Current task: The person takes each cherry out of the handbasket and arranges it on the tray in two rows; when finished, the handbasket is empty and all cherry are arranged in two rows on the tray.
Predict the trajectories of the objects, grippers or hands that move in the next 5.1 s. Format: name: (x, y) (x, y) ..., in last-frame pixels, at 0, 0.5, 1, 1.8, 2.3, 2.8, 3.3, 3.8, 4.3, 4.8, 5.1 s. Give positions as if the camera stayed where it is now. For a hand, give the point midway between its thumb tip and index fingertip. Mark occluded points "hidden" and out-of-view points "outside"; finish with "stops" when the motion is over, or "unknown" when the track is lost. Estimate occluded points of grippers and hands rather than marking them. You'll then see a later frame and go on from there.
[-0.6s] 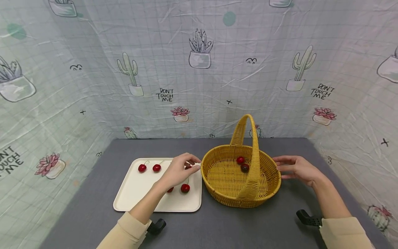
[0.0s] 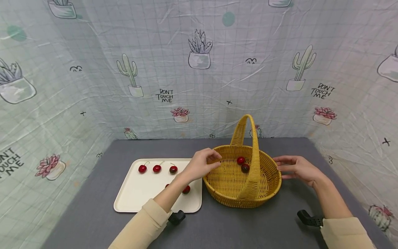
dark red cherry: (245, 167) (245, 167) (245, 167) (246, 168) (242, 171) (238, 172) (231, 166) (223, 161) (213, 159) (198, 159) (189, 164)
left hand: (220, 162) (233, 163) (243, 165) (248, 171) (243, 174) (238, 173) (232, 168) (224, 164) (214, 161) (200, 162) (190, 165)

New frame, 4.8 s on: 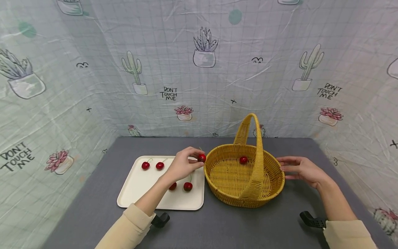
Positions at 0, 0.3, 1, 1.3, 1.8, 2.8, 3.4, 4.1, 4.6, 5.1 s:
dark red cherry: (201, 158) (192, 162) (175, 167) (164, 169) (158, 176) (154, 182) stops
left hand: (203, 160) (193, 164) (174, 169) (165, 171) (159, 179) (154, 186) (156, 184) (155, 181) (178, 168) (213, 162)

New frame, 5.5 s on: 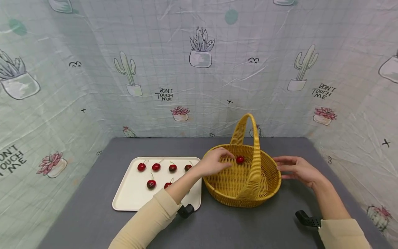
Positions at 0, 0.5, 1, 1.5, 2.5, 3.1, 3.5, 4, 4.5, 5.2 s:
red cherry: (240, 160) (240, 160) (241, 161) (239, 162) (240, 170) (232, 165) (219, 162) (203, 155) (190, 159) (164, 162)
left hand: (232, 162) (243, 163) (245, 162) (243, 162) (241, 172) (234, 167) (221, 163) (206, 156) (191, 160) (165, 165)

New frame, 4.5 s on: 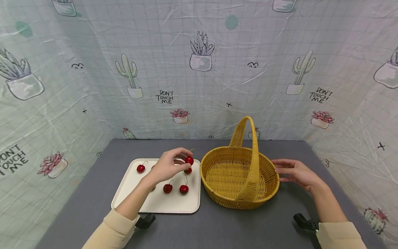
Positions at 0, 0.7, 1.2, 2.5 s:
red cherry: (189, 160) (164, 164) (148, 173) (135, 184)
left hand: (190, 161) (164, 166) (149, 175) (136, 187)

